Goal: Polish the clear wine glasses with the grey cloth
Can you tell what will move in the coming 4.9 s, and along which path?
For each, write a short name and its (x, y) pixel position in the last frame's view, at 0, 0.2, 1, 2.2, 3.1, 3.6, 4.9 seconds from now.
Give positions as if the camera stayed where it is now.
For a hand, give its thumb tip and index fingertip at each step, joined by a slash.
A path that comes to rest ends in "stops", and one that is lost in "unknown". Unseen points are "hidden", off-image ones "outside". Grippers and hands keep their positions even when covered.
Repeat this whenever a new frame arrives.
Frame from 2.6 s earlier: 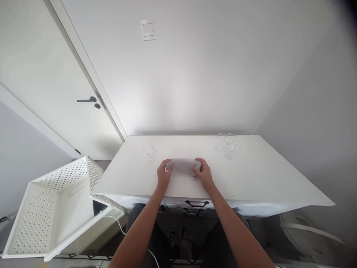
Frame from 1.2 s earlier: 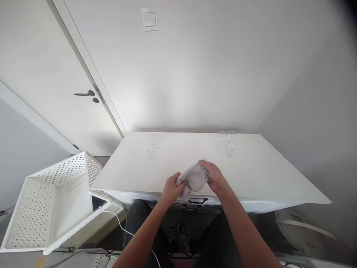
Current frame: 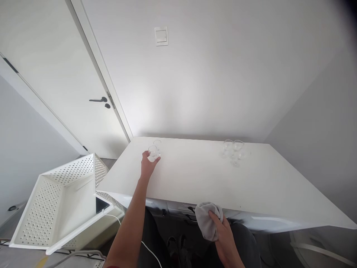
grey cloth: (208, 220) (206, 219) (198, 173) (189, 163) (195, 164) (190, 165) (189, 162)
clear wine glass: (153, 153) (154, 153) (184, 179) (183, 164) (189, 163) (185, 163) (184, 161)
left hand: (159, 158)/(150, 152) (159, 154)/(153, 151) (186, 186)/(183, 172) (179, 166)/(178, 165) (181, 165)/(180, 166) (181, 166)/(180, 167) (179, 162)/(177, 166)
right hand: (210, 211)/(210, 207) (209, 208)/(212, 203) (200, 174)/(200, 170) (190, 169)/(187, 159) (197, 157)/(194, 157) (196, 156)/(188, 158) (191, 160)/(188, 157)

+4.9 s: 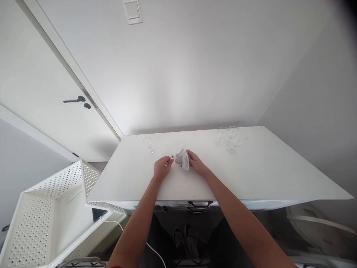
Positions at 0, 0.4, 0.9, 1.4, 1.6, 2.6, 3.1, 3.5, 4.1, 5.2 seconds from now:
grey cloth: (183, 159) (184, 153) (188, 154) (178, 158) (177, 159) (177, 158) (179, 173) (175, 166) (190, 152) (190, 153)
clear wine glass: (177, 157) (177, 154) (182, 160) (175, 156) (172, 156) (172, 156) (173, 165) (166, 159) (163, 154) (176, 157)
left hand: (172, 160)/(171, 164) (172, 160)/(171, 163) (177, 166)/(175, 168) (173, 160)/(172, 164) (173, 160)/(175, 162) (174, 161)/(176, 165) (166, 160)/(172, 151) (168, 159)/(166, 151) (161, 156)/(156, 146) (177, 165)/(173, 154)
right hand: (185, 156)/(181, 153) (184, 159)/(180, 150) (188, 155)/(185, 153) (182, 154)/(174, 152) (178, 157)/(173, 151) (176, 162)/(174, 157) (175, 170)/(175, 174) (171, 170)/(173, 168) (187, 149)/(186, 147) (188, 155)/(189, 149)

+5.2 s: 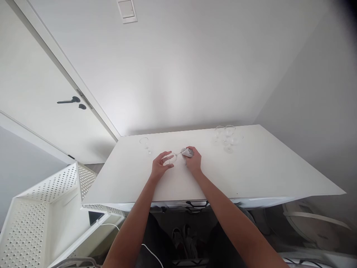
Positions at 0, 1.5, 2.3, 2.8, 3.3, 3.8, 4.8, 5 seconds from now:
grey cloth: (187, 153) (185, 156) (174, 168) (185, 160) (213, 156) stops
clear wine glass: (173, 157) (171, 156) (169, 154) (186, 145) (219, 141) stops
left hand: (174, 165)/(170, 154) (171, 161)/(166, 150) (170, 158)/(165, 147) (165, 155)/(164, 152) (164, 154)/(165, 155) (161, 154)/(163, 156) (145, 153)/(144, 150) (143, 153)/(144, 148)
right hand: (185, 155)/(186, 149) (183, 155)/(184, 155) (174, 168)/(169, 166) (185, 162)/(183, 157) (212, 157)/(212, 151) (214, 156)/(215, 151) (213, 157)/(214, 159) (213, 158)/(214, 160)

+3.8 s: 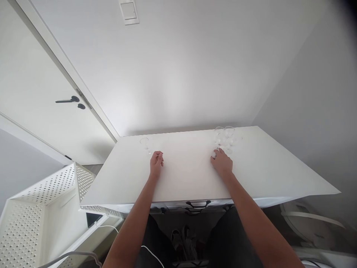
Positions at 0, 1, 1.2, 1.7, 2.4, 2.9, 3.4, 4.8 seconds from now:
grey cloth: (214, 155) (214, 156) (214, 156) (213, 156) (214, 156) (207, 154) (194, 157) (183, 164)
clear wine glass: (146, 145) (146, 145) (146, 146) (147, 146) (153, 150) (162, 150) (161, 154) (169, 160)
left hand: (161, 154)/(163, 156) (145, 153)/(144, 151) (143, 153)/(144, 148) (144, 152)/(147, 149) (150, 151)/(150, 145) (164, 156)/(159, 146) (165, 157)/(159, 147) (174, 164)/(172, 153)
right hand: (214, 156)/(215, 152) (213, 158)/(214, 160) (213, 158)/(214, 160) (213, 158)/(213, 160) (211, 156)/(212, 158) (214, 147)/(205, 144) (196, 149)/(195, 153) (182, 165)/(186, 161)

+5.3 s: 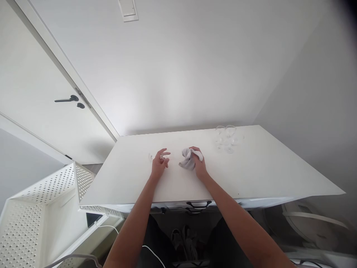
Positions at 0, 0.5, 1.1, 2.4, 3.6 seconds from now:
grey cloth: (190, 158) (191, 154) (178, 158) (177, 159) (192, 152)
left hand: (168, 158)/(166, 150) (160, 153)/(166, 152) (168, 157)/(167, 152) (172, 161)/(173, 154) (169, 158)/(167, 151)
right hand: (192, 154)/(190, 150) (197, 154)/(198, 150) (179, 167)/(177, 156) (181, 161)/(184, 146) (197, 148)/(194, 149)

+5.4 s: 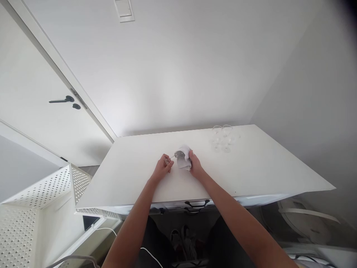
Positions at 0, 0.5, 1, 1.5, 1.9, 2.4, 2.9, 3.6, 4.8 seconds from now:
grey cloth: (184, 157) (184, 153) (179, 157) (173, 160) (182, 150) (185, 155) (180, 156) (172, 160) (174, 159)
clear wine glass: (176, 156) (178, 156) (176, 158) (170, 152) (173, 150) (180, 157) (177, 157) (169, 158) (168, 156)
left hand: (173, 161)/(170, 162) (170, 159)/(167, 162) (171, 162)/(171, 165) (162, 155)/(162, 160) (170, 157)/(169, 162) (174, 164)/(173, 167) (173, 162)/(173, 161) (172, 163)/(168, 151) (176, 163)/(175, 162)

